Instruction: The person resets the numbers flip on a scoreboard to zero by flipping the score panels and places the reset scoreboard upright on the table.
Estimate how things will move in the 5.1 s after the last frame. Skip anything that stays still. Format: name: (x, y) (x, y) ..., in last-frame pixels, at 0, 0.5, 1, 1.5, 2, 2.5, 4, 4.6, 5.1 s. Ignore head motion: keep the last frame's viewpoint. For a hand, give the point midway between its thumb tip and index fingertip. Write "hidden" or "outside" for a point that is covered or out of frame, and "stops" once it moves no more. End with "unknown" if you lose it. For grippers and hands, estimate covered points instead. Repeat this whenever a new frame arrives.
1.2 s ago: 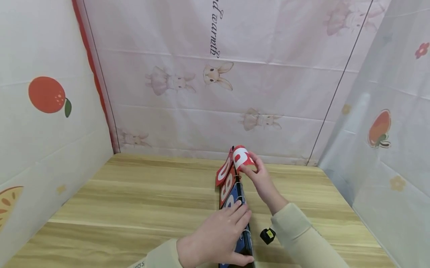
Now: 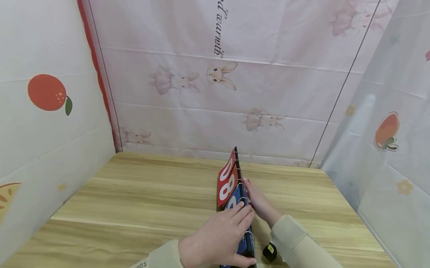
right hand: (240, 178) (241, 178) (258, 167) (246, 166) (235, 170) (232, 176) (242, 161) (228, 177) (240, 182)

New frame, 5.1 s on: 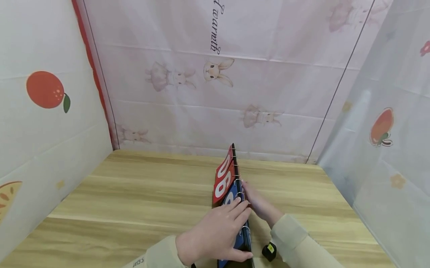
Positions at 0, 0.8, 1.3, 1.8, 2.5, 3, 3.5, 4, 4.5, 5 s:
right hand: (237, 179) (252, 165) (237, 160) (226, 170) (234, 166) (234, 188) (248, 172) (231, 164) (225, 171) (227, 169)

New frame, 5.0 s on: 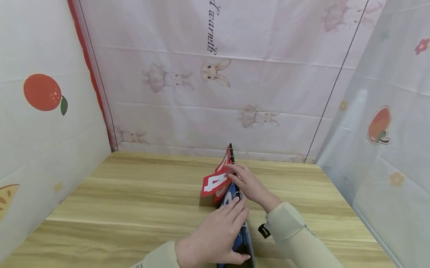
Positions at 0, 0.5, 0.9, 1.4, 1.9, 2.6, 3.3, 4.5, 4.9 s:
right hand: (225, 169) (233, 181) (238, 181) (247, 175) (242, 158) (226, 174) (233, 182) (238, 161) (230, 159)

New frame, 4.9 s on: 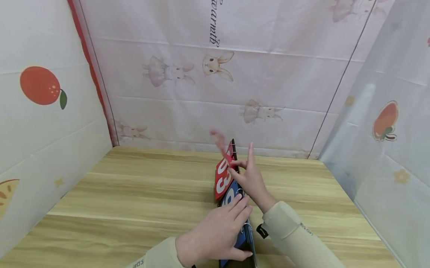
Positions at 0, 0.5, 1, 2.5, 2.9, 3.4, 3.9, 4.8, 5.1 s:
right hand: (233, 155) (223, 167) (222, 170) (235, 160) (233, 178) (249, 167) (226, 162) (224, 167) (224, 167)

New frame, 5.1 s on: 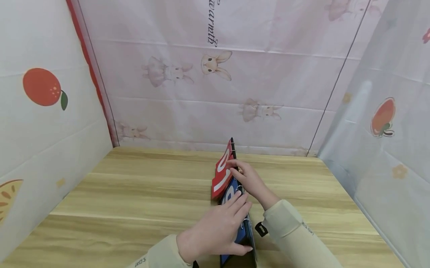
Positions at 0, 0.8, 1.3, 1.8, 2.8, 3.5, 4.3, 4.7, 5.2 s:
right hand: (224, 166) (237, 174) (252, 167) (242, 153) (230, 165) (239, 197) (250, 176) (234, 177) (239, 180)

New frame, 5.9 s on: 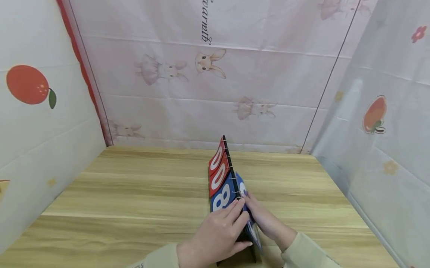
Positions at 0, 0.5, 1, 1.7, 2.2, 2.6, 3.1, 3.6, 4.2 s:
right hand: (240, 190) (256, 180) (242, 169) (240, 180) (239, 191) (256, 181) (235, 173) (229, 175) (243, 179)

